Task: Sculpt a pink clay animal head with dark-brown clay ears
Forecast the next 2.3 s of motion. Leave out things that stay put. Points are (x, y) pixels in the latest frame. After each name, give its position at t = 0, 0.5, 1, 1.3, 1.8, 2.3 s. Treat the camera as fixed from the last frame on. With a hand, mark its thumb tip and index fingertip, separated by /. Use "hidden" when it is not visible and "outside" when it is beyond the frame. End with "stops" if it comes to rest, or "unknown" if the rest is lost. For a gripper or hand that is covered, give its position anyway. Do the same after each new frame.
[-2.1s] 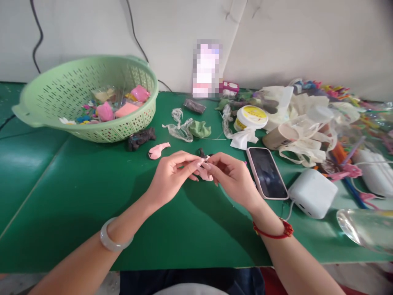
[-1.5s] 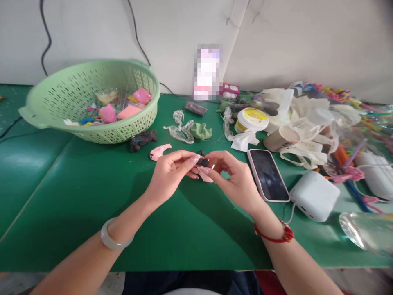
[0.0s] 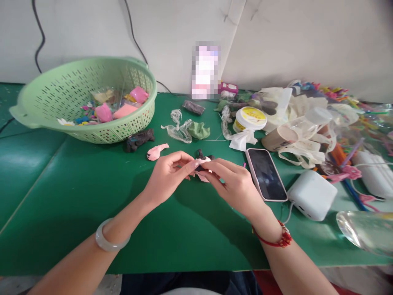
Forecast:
dark-brown clay ear: (200, 167) (196, 167) (196, 173) (194, 167) (192, 160) hidden
left hand: (202, 162)/(198, 168) (207, 172)/(202, 172) (204, 174)/(202, 178) (197, 155)/(190, 166) (195, 156)/(193, 158) (191, 157)/(182, 156)
right hand: (204, 172)/(199, 173) (205, 171)/(201, 177) (205, 178)/(199, 183) (215, 166)/(209, 168) (208, 161)/(206, 162) (161, 135)/(163, 145)

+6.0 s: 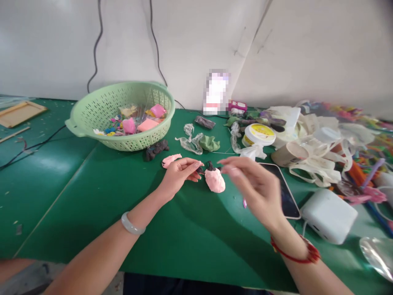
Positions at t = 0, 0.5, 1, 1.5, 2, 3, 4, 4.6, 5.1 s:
pink clay animal head: (215, 179) (215, 179) (215, 179) (215, 179) (215, 179) (215, 179) (212, 168) stops
dark-brown clay ear: (200, 170) (206, 172) (208, 172) (207, 171) (209, 173) hidden hidden (199, 164) (201, 162)
left hand: (205, 162)/(202, 165) (208, 165)/(204, 169) (212, 166)/(204, 176) (210, 166)/(203, 175) (212, 170)/(206, 175) (209, 168)/(200, 178) (206, 166)/(200, 166) (204, 161)/(199, 163) (204, 160)/(199, 157)
right hand: (227, 172)/(220, 174) (209, 176)/(208, 177) (214, 174)/(207, 174) (217, 171)/(211, 168) (214, 172)/(212, 175) (227, 163)/(239, 183) (213, 170)/(218, 166) stops

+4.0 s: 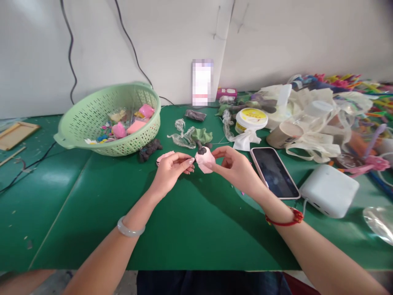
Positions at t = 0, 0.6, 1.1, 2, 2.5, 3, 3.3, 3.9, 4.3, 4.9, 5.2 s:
dark-brown clay ear: hidden (191, 158) (192, 156) (192, 153) (188, 154) (185, 155) (186, 154) (186, 155) (185, 152) (186, 151) (186, 154)
left hand: (197, 159)/(193, 160) (194, 155)/(191, 157) (193, 153)/(190, 151) (192, 152)/(190, 151) (201, 161)/(197, 160) (197, 159)/(191, 160) (197, 158)/(194, 159) (197, 160)/(193, 162) (194, 154)/(194, 152) (192, 153)/(195, 162) (196, 157)/(192, 165)
right hand: (205, 162)/(212, 157) (203, 164)/(210, 158) (205, 163)/(211, 156) (203, 163)/(213, 156) (201, 164)/(213, 156) (201, 166)/(207, 155) (200, 169)/(202, 164) stops

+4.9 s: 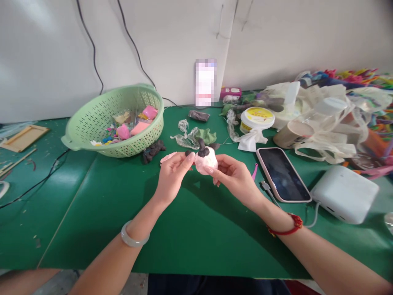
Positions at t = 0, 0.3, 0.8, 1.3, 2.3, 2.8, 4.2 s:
pink clay animal head: (206, 161) (206, 161) (208, 158) (210, 158) (214, 156) (212, 156) (206, 161)
dark-brown clay ear: (189, 152) (189, 156) (192, 151) (195, 150) (198, 146) (196, 146) hidden
left hand: (196, 154)/(199, 164) (200, 159)/(195, 167) (197, 157)/(198, 159) (193, 159)/(200, 159) (194, 167)/(206, 153) (191, 164)/(199, 155) (193, 155)/(193, 162)
right hand: (204, 169)/(206, 165) (203, 172)/(205, 167) (208, 167)/(208, 164) (208, 166)/(210, 164) (210, 165)/(213, 162) (208, 166)/(212, 163) (204, 170)/(205, 167)

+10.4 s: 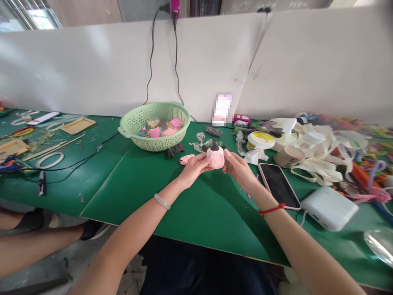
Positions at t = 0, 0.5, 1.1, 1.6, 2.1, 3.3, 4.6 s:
pink clay animal head: (216, 157) (218, 156) (219, 158) (221, 168) (228, 171) stops
dark-brown clay ear: (206, 148) (209, 150) (209, 154) (206, 166) (210, 166) stops
large dark-brown clay lump: (175, 151) (175, 151) (178, 148) (179, 149) (184, 145) (212, 169) hidden
left hand: (213, 157)/(216, 159) (213, 156)/(213, 161) (184, 150)/(183, 147) (180, 153)/(179, 146) (187, 148)/(188, 142) (223, 173)/(225, 157) (193, 147)/(193, 139)
right hand: (226, 150)/(222, 156) (221, 159)/(219, 162) (221, 160)/(220, 166) (218, 167)/(222, 176) (225, 158)/(233, 172) (223, 160)/(226, 176) (231, 153)/(218, 159)

